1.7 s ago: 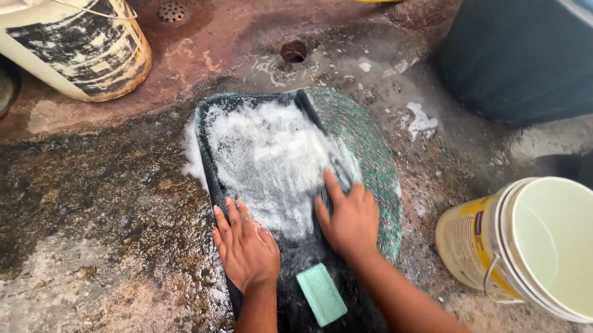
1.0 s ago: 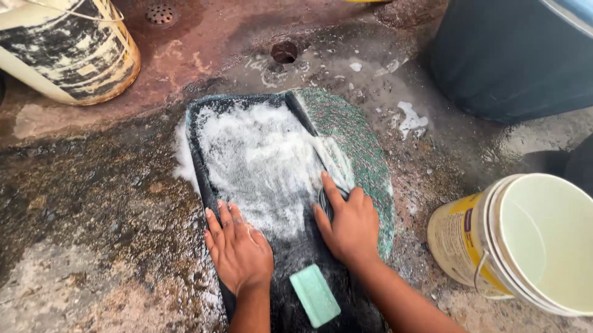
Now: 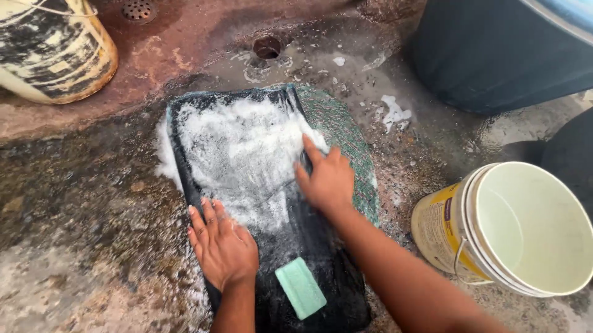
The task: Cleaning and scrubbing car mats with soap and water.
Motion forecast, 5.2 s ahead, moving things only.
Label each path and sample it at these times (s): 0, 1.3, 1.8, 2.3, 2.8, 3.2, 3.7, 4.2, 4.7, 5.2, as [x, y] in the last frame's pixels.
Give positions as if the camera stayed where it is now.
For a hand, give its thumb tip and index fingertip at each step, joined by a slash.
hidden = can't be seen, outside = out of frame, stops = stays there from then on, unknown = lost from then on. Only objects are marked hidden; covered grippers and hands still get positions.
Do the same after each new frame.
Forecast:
dark oval scrub brush: [315, 163] [301, 248] [274, 204] [274, 223] [284, 259] [240, 206] [251, 226] [240, 210] [219, 156] [220, 192]
left hand: [235, 225]/[214, 201] [269, 263]/[256, 230] [270, 257]/[258, 242] [275, 272]/[255, 253] [276, 290]/[254, 269] [271, 290]/[242, 270] [232, 240]/[218, 228] [217, 222]/[200, 197] [230, 223]/[209, 201] [236, 223]/[203, 194]
right hand: [297, 166]/[306, 135] [281, 266]/[275, 220] [258, 211]/[258, 173] [256, 237]/[247, 196] [270, 276]/[252, 234] [219, 217]/[213, 179] [235, 240]/[226, 197] [225, 230]/[214, 187] [198, 165]/[193, 128] [200, 205]/[191, 166]

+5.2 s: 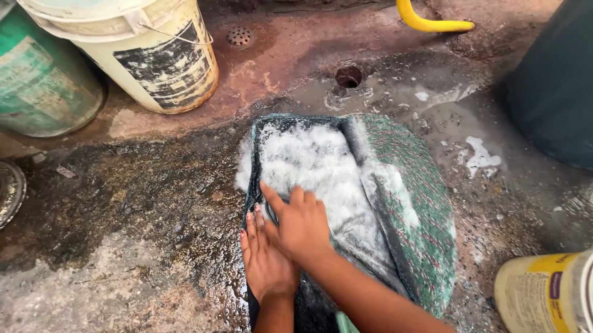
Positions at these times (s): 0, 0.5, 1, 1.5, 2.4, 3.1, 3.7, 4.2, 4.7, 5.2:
dark oval scrub brush: [285, 212] [288, 202] [275, 156] [274, 185] [273, 153] [286, 174] [302, 216] [308, 231] [304, 169] [331, 225]
left hand: [294, 243]/[267, 209] [292, 244]/[268, 214] [291, 242]/[267, 208] [296, 252]/[271, 223] [293, 244]/[270, 206] [289, 247]/[269, 211] [285, 233]/[268, 208] [282, 236]/[266, 210] [285, 240]/[266, 207] [287, 243]/[270, 207]
right hand: [266, 222]/[263, 184] [268, 216]/[266, 178] [251, 158]/[261, 124] [252, 194]/[246, 159] [252, 158]/[256, 125] [264, 177]/[271, 145] [282, 225]/[285, 186] [285, 242]/[285, 198] [284, 173]/[295, 139] [310, 232]/[315, 191]

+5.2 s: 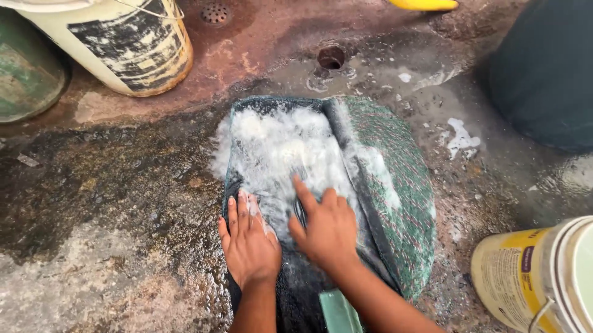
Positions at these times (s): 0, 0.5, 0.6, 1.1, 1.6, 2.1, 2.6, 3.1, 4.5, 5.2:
dark oval scrub brush: [313, 211] [303, 198] [318, 228] [317, 160] [349, 227] [342, 186] [340, 174] [367, 254] [350, 214] [350, 154]
left hand: [269, 231]/[250, 194] [264, 229]/[245, 196] [263, 231]/[244, 196] [265, 228]/[246, 194] [263, 229]/[246, 196] [267, 220]/[244, 197] [311, 230]/[304, 199] [314, 232]/[305, 201] [324, 226]/[315, 210] [323, 162]/[316, 147]
right hand: [292, 218]/[296, 176] [285, 210]/[288, 167] [299, 238]/[302, 195] [296, 162]/[309, 127] [327, 228]/[340, 188] [321, 192]/[334, 154] [319, 173]/[336, 137] [344, 254]/[358, 210] [328, 220]/[343, 180] [329, 156]/[346, 123]

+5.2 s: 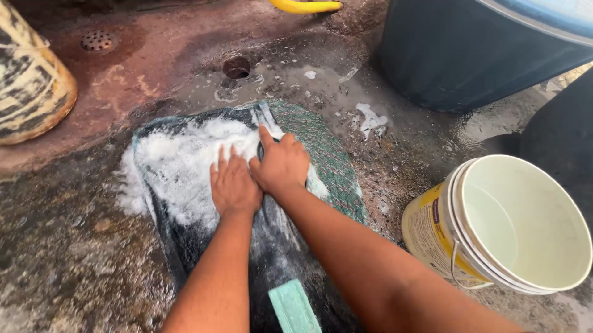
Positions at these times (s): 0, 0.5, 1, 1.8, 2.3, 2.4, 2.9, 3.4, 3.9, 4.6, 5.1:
dark oval scrub brush: [274, 154] [282, 195] [262, 146] [265, 138] [297, 186] [284, 162] [289, 206] [270, 151] [276, 223] [272, 223] [256, 165]
left hand: [253, 169]/[244, 156] [244, 165]/[233, 151] [244, 160]/[231, 148] [242, 159]/[231, 148] [250, 172]/[231, 148] [252, 173]/[233, 149] [252, 198]/[249, 185] [266, 215]/[250, 186] [244, 230]/[238, 213] [234, 200]/[231, 188] [248, 211]/[229, 191]
right hand: [253, 161]/[264, 126] [258, 207]/[263, 164] [248, 152]/[257, 116] [249, 142]/[260, 111] [274, 188]/[286, 151] [265, 166]/[276, 132] [269, 215]/[277, 172] [250, 156]/[260, 122] [255, 236]/[258, 192] [253, 233]/[258, 190] [235, 169]/[244, 138]

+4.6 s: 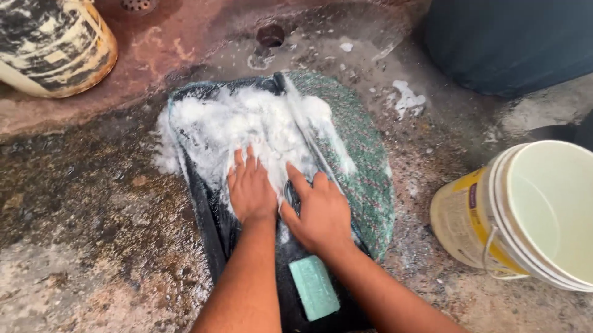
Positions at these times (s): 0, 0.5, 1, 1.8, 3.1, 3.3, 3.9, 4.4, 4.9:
dark oval scrub brush: [302, 196] [288, 139] [298, 162] [280, 159] [276, 177] [290, 162] [274, 200] [263, 152] [272, 148]
left hand: [263, 175]/[260, 162] [276, 185]/[259, 165] [261, 174]/[256, 160] [261, 183]/[242, 164] [255, 235]/[242, 219] [253, 236]/[244, 217] [250, 226]/[234, 190] [250, 214]/[231, 183] [248, 217]/[233, 191]
right hand: [282, 204]/[290, 163] [268, 141]/[278, 112] [285, 182]/[286, 141] [268, 179]/[265, 137] [262, 201]/[255, 157] [272, 180]/[277, 140] [263, 222]/[259, 177] [249, 170]/[251, 129] [255, 170]/[257, 127]

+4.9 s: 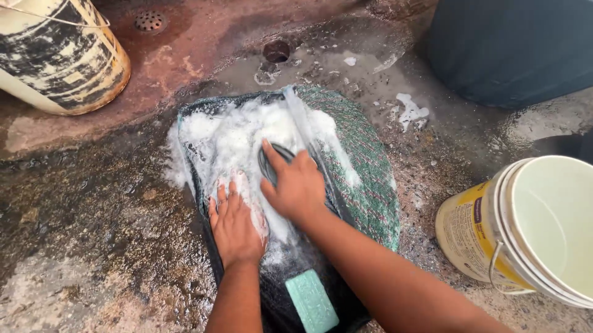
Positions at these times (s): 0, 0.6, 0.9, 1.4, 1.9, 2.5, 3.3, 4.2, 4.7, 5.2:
dark oval scrub brush: [279, 165] [314, 199] [302, 152] [331, 192] [323, 193] [289, 167] [279, 157] [279, 190] [265, 123] [262, 157]
left hand: [254, 230]/[240, 205] [257, 240]/[237, 212] [257, 228]/[241, 211] [256, 243]/[235, 211] [254, 240]/[238, 216] [255, 215]/[242, 198] [256, 214]/[245, 200] [258, 227]/[248, 205] [257, 215]/[249, 206] [259, 213]/[249, 199]
right hand: [262, 186]/[264, 144] [294, 219]/[299, 175] [284, 169]/[292, 130] [314, 210]/[321, 171] [310, 213]/[310, 172] [272, 186]/[276, 146] [265, 178]/[263, 136] [267, 214]/[263, 170] [247, 144]/[251, 107] [251, 176]/[247, 138]

